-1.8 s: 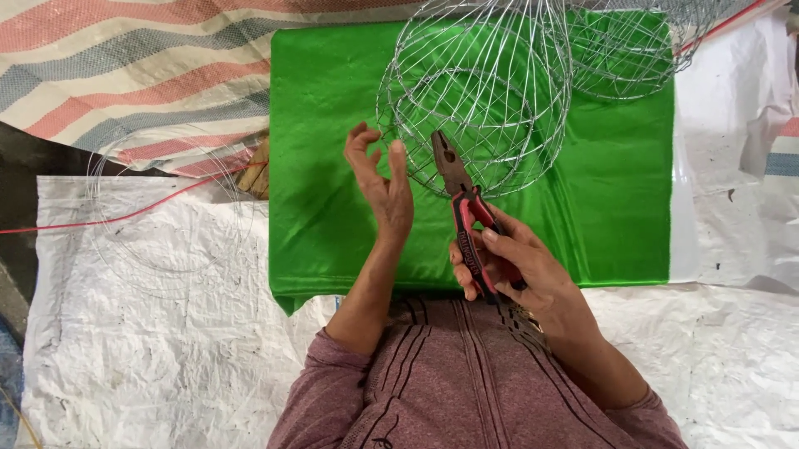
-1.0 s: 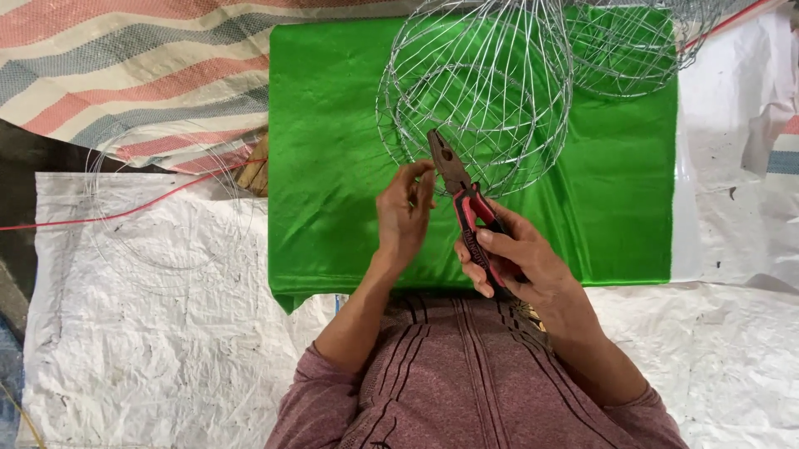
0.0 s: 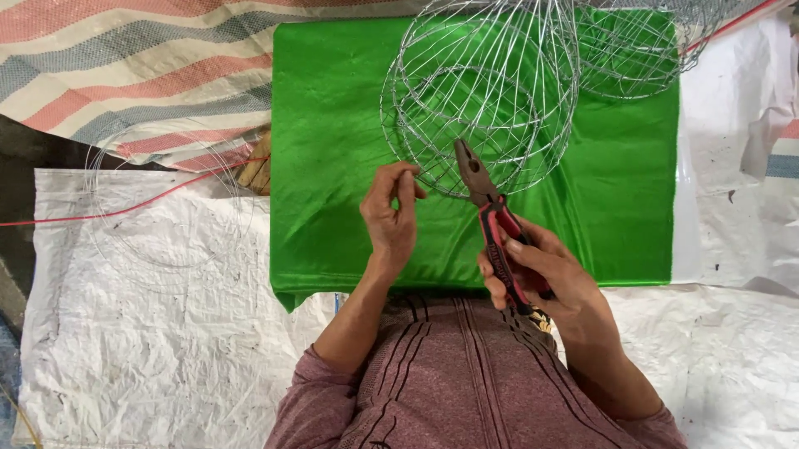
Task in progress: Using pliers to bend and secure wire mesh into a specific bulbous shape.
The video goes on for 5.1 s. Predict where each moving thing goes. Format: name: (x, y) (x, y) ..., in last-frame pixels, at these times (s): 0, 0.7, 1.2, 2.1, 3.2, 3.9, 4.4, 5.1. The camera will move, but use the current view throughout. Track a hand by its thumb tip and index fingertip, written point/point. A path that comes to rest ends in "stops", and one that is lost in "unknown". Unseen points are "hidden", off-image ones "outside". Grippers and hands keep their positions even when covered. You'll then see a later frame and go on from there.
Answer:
red and black pliers: (496, 216) (514, 229) (490, 214) (487, 214) (499, 211) (500, 205) (501, 203) (523, 219)
left hand: (406, 173)/(419, 169) (437, 164)/(424, 142) (443, 149)/(422, 131) (439, 150)/(429, 140) (439, 150)/(430, 129) (446, 198)/(442, 171) (446, 182)/(446, 174) (433, 186)/(437, 167)
right hand: (506, 243)/(493, 237) (532, 256)/(515, 246) (512, 244)/(492, 231) (505, 237)/(488, 229) (525, 238)/(498, 220) (523, 228)/(501, 211) (516, 228)/(501, 208) (536, 251)/(517, 234)

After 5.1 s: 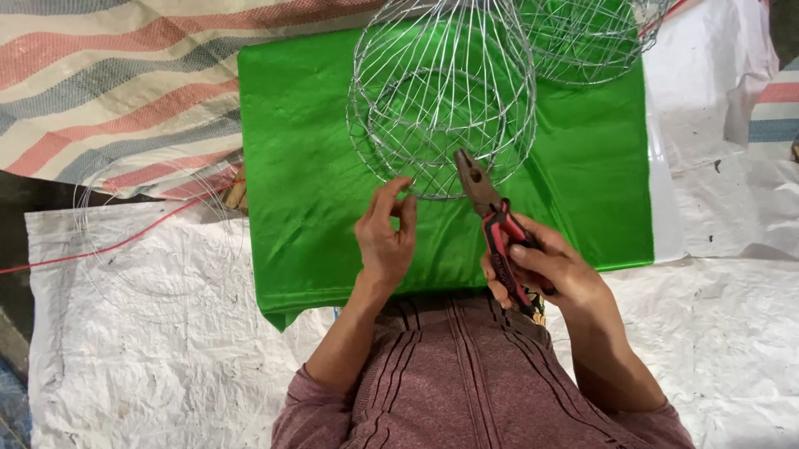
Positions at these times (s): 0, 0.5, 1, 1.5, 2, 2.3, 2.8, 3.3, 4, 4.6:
red and black pliers: (498, 220) (524, 206) (505, 203) (507, 202) (506, 198) (513, 199) (529, 209) (523, 191) (524, 181) (526, 174)
bulbous wire cage: (443, 95) (450, 86) (445, 86) (443, 83) (442, 85) (441, 86) (445, 86) (443, 86) (445, 81) (437, 79)
left hand: (408, 196)/(409, 178) (452, 95)/(396, 42) (481, 49)/outside (477, 53)/outside (480, 53)/outside (480, 56)/outside (482, 58)/outside (475, 60)/(408, 0) (495, 78)/(457, 39) (486, 92)/(460, 102)
right hand: (514, 250)/(494, 236) (521, 233)/(520, 229) (503, 230)/(497, 217) (505, 230)/(500, 217) (502, 226)/(497, 212) (510, 225)/(507, 214) (530, 240)/(517, 224) (522, 220)/(514, 201) (522, 211)/(515, 193) (519, 202)/(520, 186)

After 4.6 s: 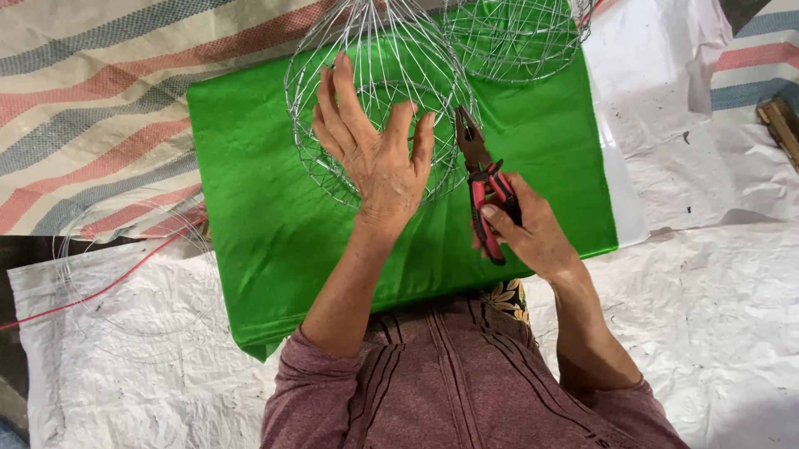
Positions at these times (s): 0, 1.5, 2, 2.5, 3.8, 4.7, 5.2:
red and black pliers: (486, 180) (519, 195) (503, 215) (460, 232) (445, 225) (433, 221) (436, 221)
bulbous wire cage: (382, 100) (380, 108) (372, 114) stops
left hand: (430, 107)/(410, 119) (321, 81)/(317, 93) (283, 41)/(289, 65) (343, 99)/(320, 83) (413, 147)/(391, 149) stops
right hand: (482, 209)/(482, 193) (523, 224)/(512, 205) (506, 244)/(499, 231) (461, 265)/(451, 236) (446, 255)/(438, 231) (431, 250)/(425, 226) (434, 251)/(429, 220)

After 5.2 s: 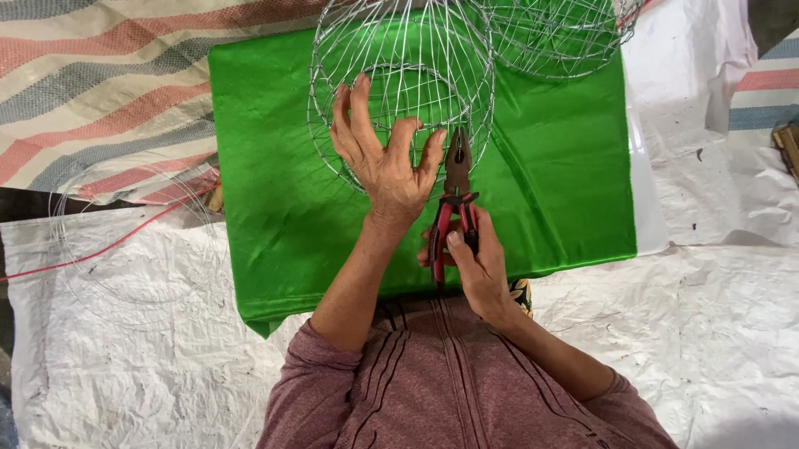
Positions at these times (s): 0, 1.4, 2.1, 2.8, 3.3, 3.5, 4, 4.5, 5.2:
red and black pliers: (456, 206) (461, 206) (481, 220) (480, 197) (486, 198) (492, 202) (495, 188) (486, 179) (486, 176)
right hand: (451, 235)/(447, 205) (455, 232)/(459, 207) (482, 249)/(472, 222) (485, 227)/(474, 203) (487, 229)/(478, 204) (496, 233)/(483, 212) (488, 224)/(484, 187) (490, 210)/(481, 183) (497, 204)/(483, 182)

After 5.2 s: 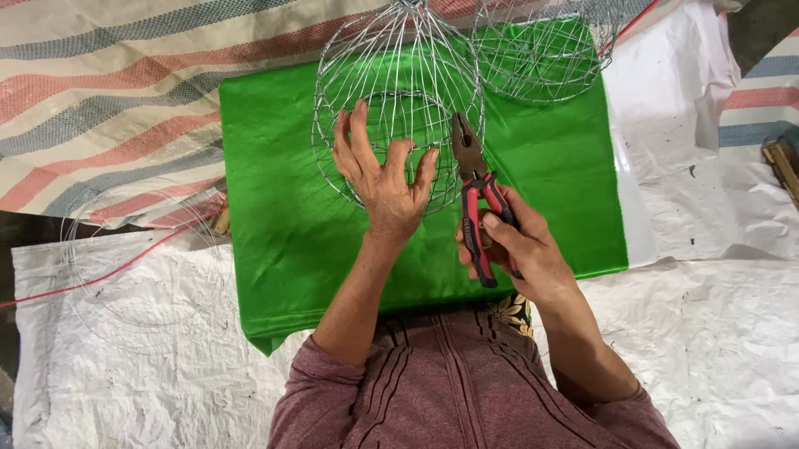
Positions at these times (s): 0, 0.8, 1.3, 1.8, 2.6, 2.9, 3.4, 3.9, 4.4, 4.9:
red and black pliers: (479, 190) (481, 183) (472, 211) (467, 203) (492, 228) (481, 252) (457, 242) (458, 230) (459, 236) (459, 243)
bulbous wire cage: (398, 111) (397, 111) (397, 110) (397, 110) (398, 119) (394, 126) (398, 125) stops
left hand: (436, 149)/(411, 150) (435, 149)/(410, 150) (418, 147)/(413, 140) (418, 150)/(413, 145) (412, 162)/(405, 148) (395, 192)/(389, 175) (411, 183)/(404, 176) (415, 176)/(407, 181) (414, 184)/(406, 191) (416, 189)/(407, 189)
right hand: (491, 216)/(477, 196) (492, 210)/(476, 186) (478, 240)/(465, 212) (475, 230)/(461, 205) (500, 260)/(487, 230) (490, 281)/(478, 267) (473, 268)/(457, 256) (475, 258)/(459, 246) (470, 263)/(459, 252) (470, 270)/(458, 256)

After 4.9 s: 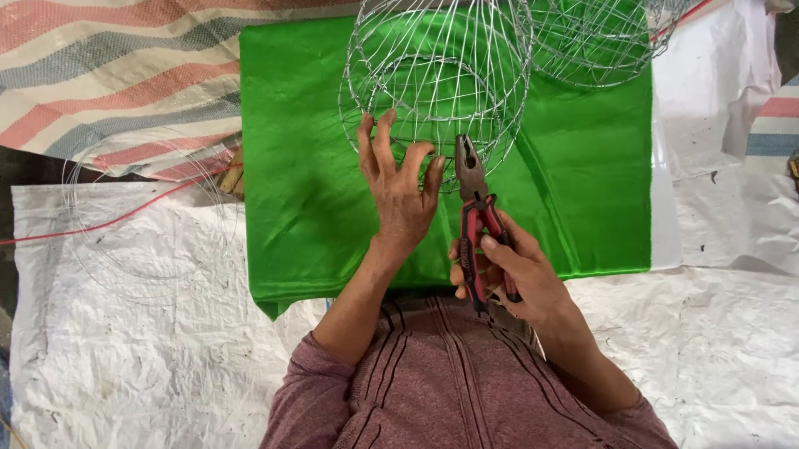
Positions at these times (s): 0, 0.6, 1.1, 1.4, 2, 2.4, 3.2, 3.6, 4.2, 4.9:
red and black pliers: (479, 212) (502, 226) (477, 238) (442, 233) (372, 224) (303, 87) (280, 104) (311, 153) (326, 190) (456, 203)
left hand: (442, 152)/(432, 152) (401, 159)/(405, 155) (438, 224)/(440, 214) (453, 263)/(470, 245) (387, 240)/(392, 235) (313, 113)/(317, 108) (301, 123)/(322, 105) (334, 166)/(335, 149) (340, 209)/(349, 190) (395, 201)/(399, 176)
right hand: (488, 241)/(477, 226) (513, 254)/(501, 245) (469, 266)/(464, 250) (441, 243)/(438, 234) (467, 192)/(503, 125) (572, 72)/(579, 39) outside outside (577, 82)/(553, 77) (458, 240)/(456, 234)

